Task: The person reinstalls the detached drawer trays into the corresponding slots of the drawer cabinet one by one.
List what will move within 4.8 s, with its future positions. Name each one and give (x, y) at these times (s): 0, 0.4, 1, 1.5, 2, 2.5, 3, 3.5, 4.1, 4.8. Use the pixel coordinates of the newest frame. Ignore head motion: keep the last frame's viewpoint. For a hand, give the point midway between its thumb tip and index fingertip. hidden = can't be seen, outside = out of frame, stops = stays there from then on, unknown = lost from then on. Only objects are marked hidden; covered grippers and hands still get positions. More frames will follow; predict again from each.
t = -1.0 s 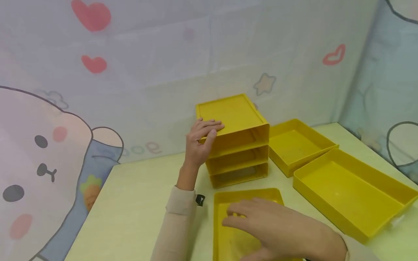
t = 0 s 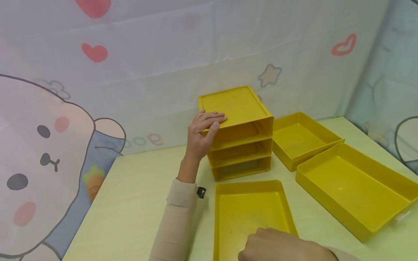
yellow drawer tray: (253, 223) (255, 222) (255, 217) (254, 214) (252, 210) (252, 208) (250, 203) (250, 202) (252, 199) (250, 195)
right hand: outside outside (250, 257) (253, 248) (253, 242) (252, 238) (256, 227) (257, 225) (261, 223) (257, 218)

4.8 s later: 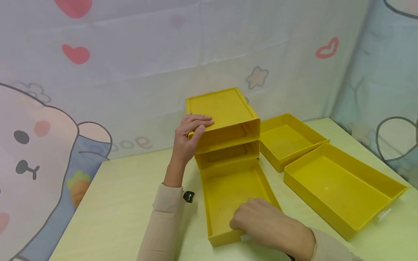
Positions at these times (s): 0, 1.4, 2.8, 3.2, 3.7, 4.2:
yellow drawer tray: (238, 198) (235, 186) (234, 182) stops
right hand: (245, 221) (240, 200) (235, 199) (236, 206) (234, 216) (235, 216)

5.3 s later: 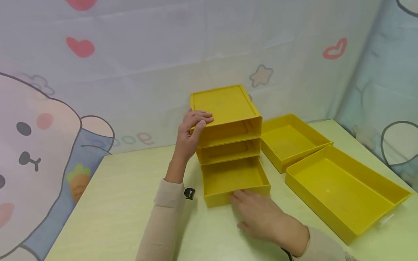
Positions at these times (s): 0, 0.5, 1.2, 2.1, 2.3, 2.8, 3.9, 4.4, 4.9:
yellow drawer tray: (234, 178) (235, 178) (234, 177) (233, 177) (233, 177) (233, 176) (232, 174) (232, 173) (231, 170)
right hand: (231, 207) (228, 202) (226, 203) (225, 201) (225, 201) (225, 199) (225, 191) (227, 187) (226, 180)

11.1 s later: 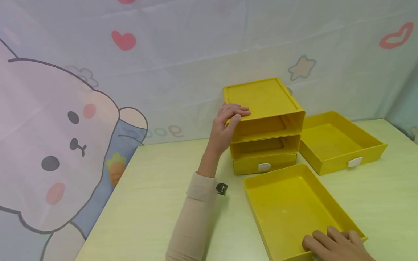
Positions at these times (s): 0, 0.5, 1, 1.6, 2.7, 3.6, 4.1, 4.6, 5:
yellow drawer tray: (298, 213) (297, 213) (298, 213) (298, 214) (292, 208) (289, 189) (282, 185) (279, 180) (279, 178)
right hand: (297, 254) (294, 253) (299, 252) (299, 253) (294, 251) (289, 231) (281, 226) (279, 218) (279, 213)

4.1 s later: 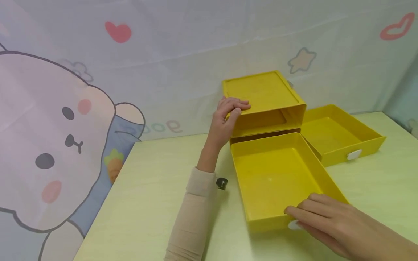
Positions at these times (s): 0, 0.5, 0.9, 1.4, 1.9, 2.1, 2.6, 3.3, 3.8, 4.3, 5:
yellow drawer tray: (283, 180) (281, 175) (281, 173) (278, 168) (277, 165) (276, 165) (277, 164) (276, 160) (275, 158) (273, 154) (272, 154)
right hand: (283, 220) (281, 213) (281, 207) (277, 197) (273, 194) (273, 194) (274, 190) (279, 190) (278, 185) (277, 176) (274, 175)

